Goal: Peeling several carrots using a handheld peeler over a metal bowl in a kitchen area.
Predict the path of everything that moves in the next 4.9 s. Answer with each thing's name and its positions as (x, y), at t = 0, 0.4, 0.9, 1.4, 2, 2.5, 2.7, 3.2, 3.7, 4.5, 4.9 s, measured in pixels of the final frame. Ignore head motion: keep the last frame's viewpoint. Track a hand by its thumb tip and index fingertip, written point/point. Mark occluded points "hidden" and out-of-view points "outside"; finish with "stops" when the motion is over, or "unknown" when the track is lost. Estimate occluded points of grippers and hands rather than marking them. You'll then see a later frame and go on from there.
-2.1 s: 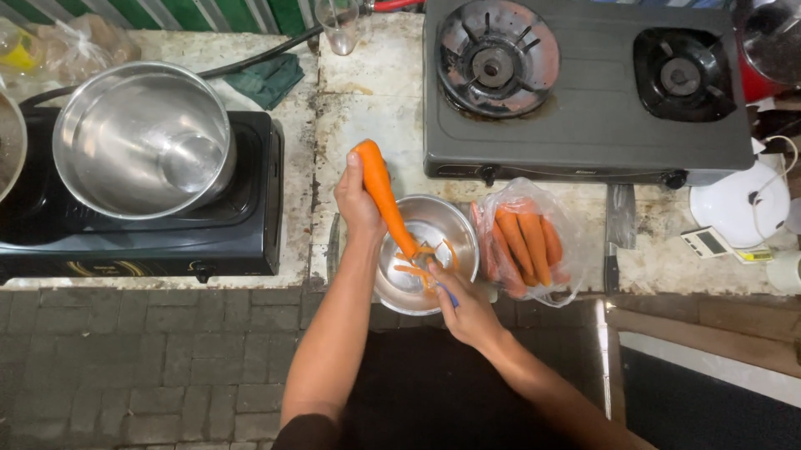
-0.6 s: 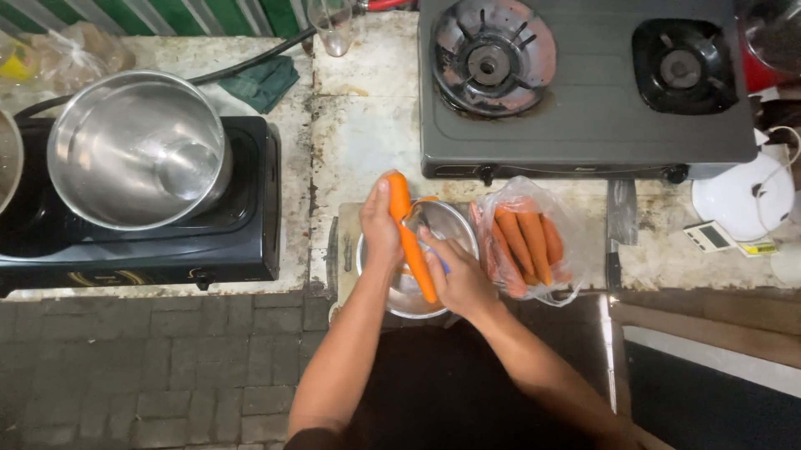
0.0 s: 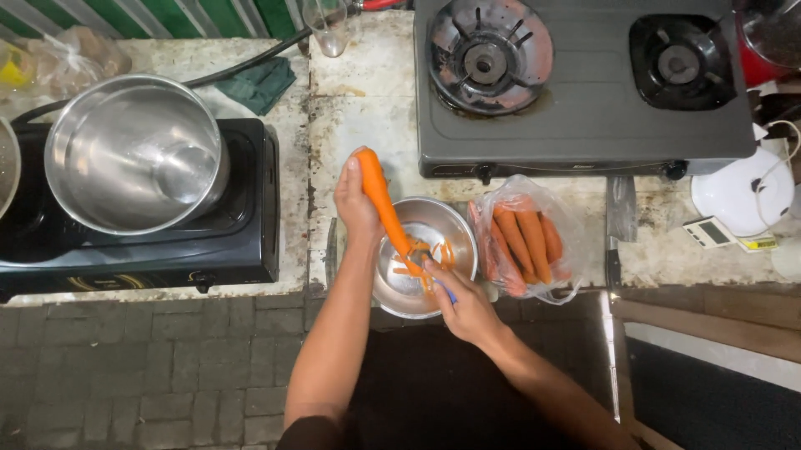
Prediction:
slender carrot: (388, 214) (363, 207) (399, 250) (406, 257) (388, 226) (375, 211) (368, 208) (405, 257) (409, 259) (404, 233) (384, 211)
blue-handled peeler: (437, 275) (439, 299) (439, 234) (420, 234) (421, 273) (436, 292) (442, 295) (428, 229) (418, 237) (428, 260) (435, 282)
left hand: (351, 159)/(363, 151) (317, 159)/(330, 146) (373, 191)/(391, 186) (382, 198)/(395, 193) (354, 167)/(373, 163) (330, 158)/(352, 149) (323, 159)/(344, 149) (381, 199)/(398, 192) (383, 202)/(395, 194) (366, 172)/(380, 164) (344, 160)/(361, 149)
right hand: (431, 286)/(420, 265) (434, 302)/(422, 283) (437, 244)/(429, 220) (419, 245)/(408, 222) (423, 282)/(411, 261) (434, 303)/(422, 282) (441, 305)/(430, 285) (427, 240)/(419, 221) (419, 245)/(409, 222) (427, 273)/(416, 252) (432, 295)/(418, 275)

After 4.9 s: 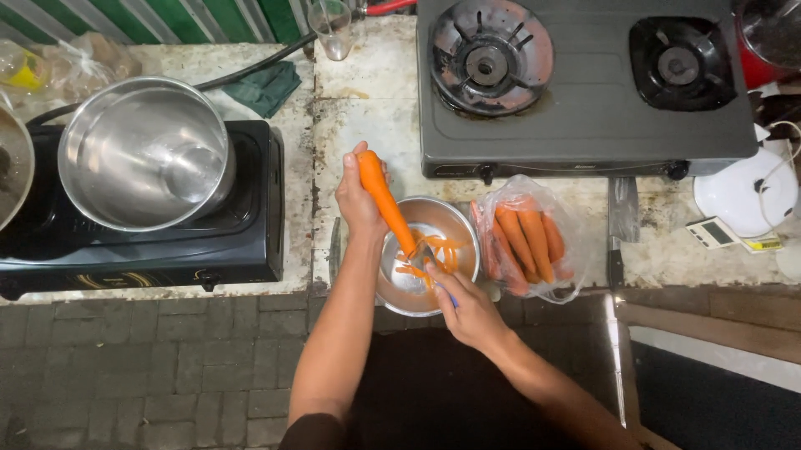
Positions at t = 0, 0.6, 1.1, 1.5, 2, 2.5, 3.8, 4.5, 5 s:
slender carrot: (387, 206) (383, 246) (405, 267) (400, 277) (406, 269) (367, 284) (360, 272) (378, 262) (385, 280)
blue-handled peeler: (437, 276) (466, 273) (463, 243) (468, 239) (462, 240) (468, 235) (468, 239) (466, 237) (455, 248)
left hand: (348, 156)/(365, 146) (372, 194)/(389, 184) (417, 278)/(410, 265) (414, 285)/(414, 275) (418, 280)/(414, 269) (406, 274)/(402, 254) (390, 255)/(393, 261) (405, 251)/(406, 251) (414, 264)/(412, 260)
right hand: (434, 289)/(420, 269) (463, 288)/(459, 260) (437, 254)/(459, 253) (437, 252)/(461, 245) (426, 255)/(446, 248) (437, 245)/(462, 243) (443, 246)/(460, 245) (442, 238)/(456, 238) (431, 259)/(452, 251)

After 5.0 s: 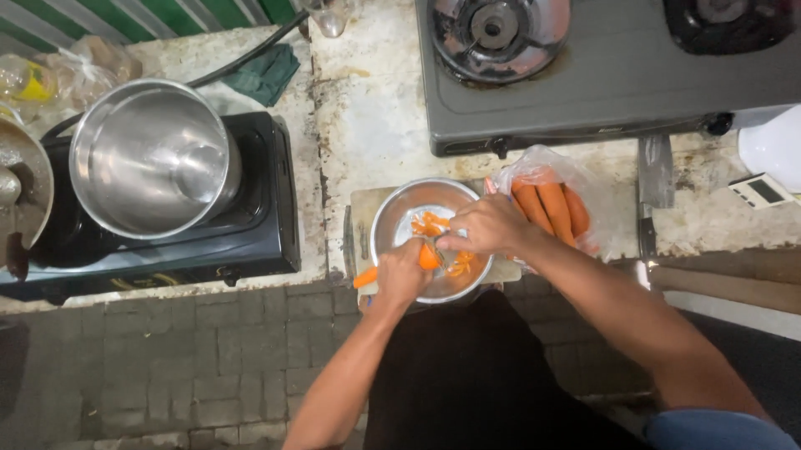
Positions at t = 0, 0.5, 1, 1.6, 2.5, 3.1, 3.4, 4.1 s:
slender carrot: (397, 267) (390, 265) (389, 269) (392, 268) (393, 271) (390, 294) (410, 272) (471, 221)
blue-handled peeler: (468, 230) (488, 213) (454, 238) (461, 242) (481, 217) (478, 241) (466, 266) (508, 234)
left hand: (427, 249)/(424, 246) (411, 253)/(410, 247) (415, 261)/(411, 251) (422, 257)/(416, 251) (431, 249)/(410, 218) (426, 247)/(412, 231) (402, 210)/(404, 220) (420, 255)/(429, 224)
right hand: (443, 244)/(466, 233) (464, 227)/(489, 224) (430, 247)/(455, 241) (439, 251)/(455, 249) (464, 242)/(481, 229) (457, 235)/(458, 230) (444, 243)/(438, 242) (477, 238)/(476, 217)

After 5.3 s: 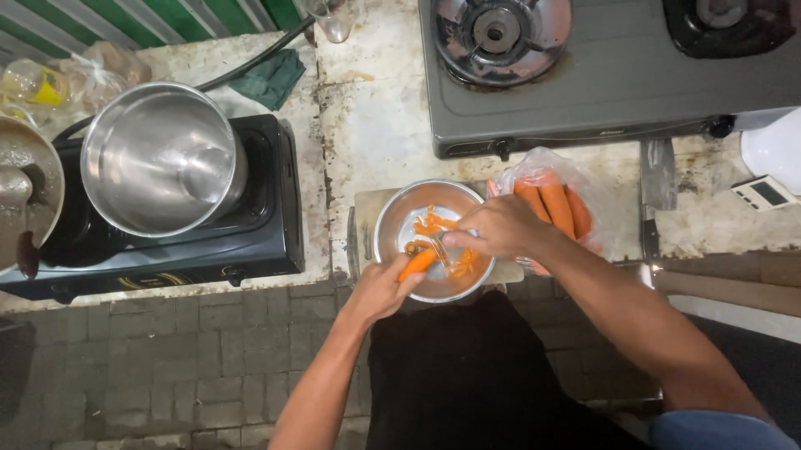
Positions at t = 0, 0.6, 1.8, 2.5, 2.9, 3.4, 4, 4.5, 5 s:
slender carrot: (405, 271) (403, 266) (358, 257) (186, 169) (194, 177) (198, 167) stops
blue-handled peeler: (471, 236) (483, 220) (468, 233) (490, 254) (573, 229) (588, 213) (498, 275) (480, 249) (464, 249)
thick carrot: (557, 210) (557, 210) (557, 210) (557, 210) (557, 210) (569, 206) (445, 244) (421, 276) (421, 275)
left hand: (421, 275)/(411, 270) (419, 274)/(408, 271) (359, 246)/(359, 236) (183, 162)/(174, 161) (206, 166)/(182, 174) (321, 181)/(327, 184) (454, 213)/(450, 213) (446, 280)/(437, 258) (446, 279)/(437, 261)
right hand: (451, 241)/(474, 241) (460, 232)/(478, 233) (468, 255)/(475, 242) (479, 270)/(488, 250) (557, 235)/(573, 229) (564, 230)/(581, 222) (478, 282)/(487, 266) (450, 263)/(488, 254) (443, 264)/(471, 251)

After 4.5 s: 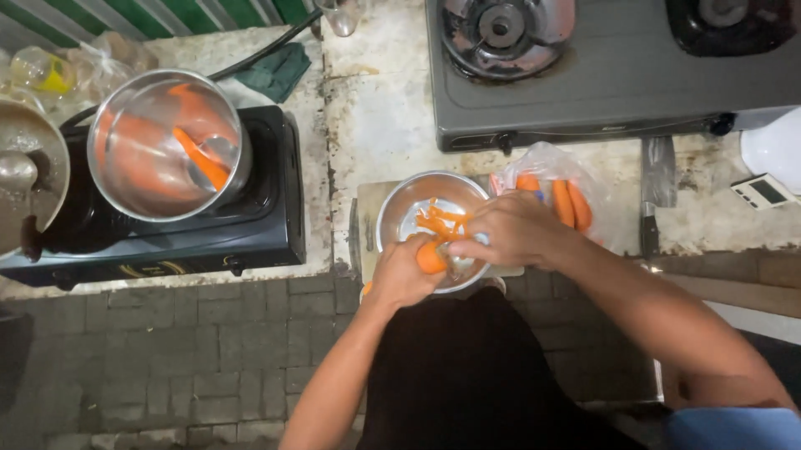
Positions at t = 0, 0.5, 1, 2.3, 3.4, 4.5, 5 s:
blue-handled peeler: (482, 238) (466, 240) (496, 214) (457, 219) (452, 255) (444, 239) (453, 249)
thick carrot: (423, 262) (423, 263) (419, 261) (424, 223) (405, 217) (402, 193) (386, 178)
left hand: (447, 270)/(438, 248) (447, 269)/(439, 252) (435, 264)/(427, 256) (411, 210)/(421, 183) (368, 176)/(382, 158) (356, 162)/(377, 146) (332, 151)/(354, 139)
right hand: (452, 251)/(489, 244) (444, 255)/(472, 243) (459, 242)/(484, 232) (461, 241)/(443, 214) (450, 251)/(433, 229) (453, 254)/(434, 230) (462, 265)/(448, 249)

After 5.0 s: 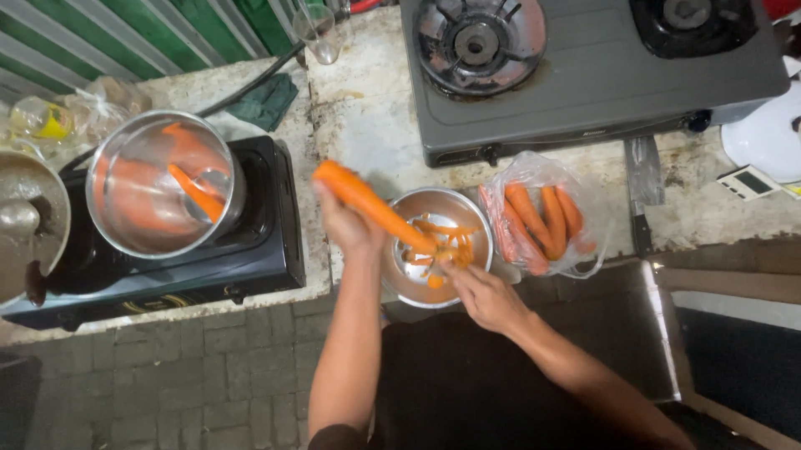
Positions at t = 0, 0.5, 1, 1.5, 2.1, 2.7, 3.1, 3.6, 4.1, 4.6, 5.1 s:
blue-handled peeler: (444, 269) (450, 239) (415, 219) (421, 230) (439, 266) (458, 244) (418, 222) (422, 221) (426, 237) (431, 257) (447, 278)
thick carrot: (372, 206) (395, 240) (405, 246) (412, 241) (376, 211) (384, 236) (406, 253) (413, 251) (412, 242) (390, 228) (364, 211)
left hand: (319, 184)/(340, 171) (357, 200)/(383, 193) (381, 211)/(391, 190) (374, 201)/(389, 185) (326, 184)/(348, 162) (339, 192)/(368, 180) (375, 211)/(389, 196) (382, 207)/(396, 191) (374, 199)/(390, 185) (337, 192)/(359, 176) (304, 179)/(330, 160)
right hand: (454, 284)/(440, 268) (448, 242)/(431, 218) (420, 234)/(402, 214) (424, 243)/(405, 217) (444, 277)/(428, 256) (457, 253)/(439, 240) (423, 234)/(404, 214) (425, 233)/(407, 212) (426, 245)/(411, 223) (434, 266)/(417, 246) (453, 286)/(437, 268)

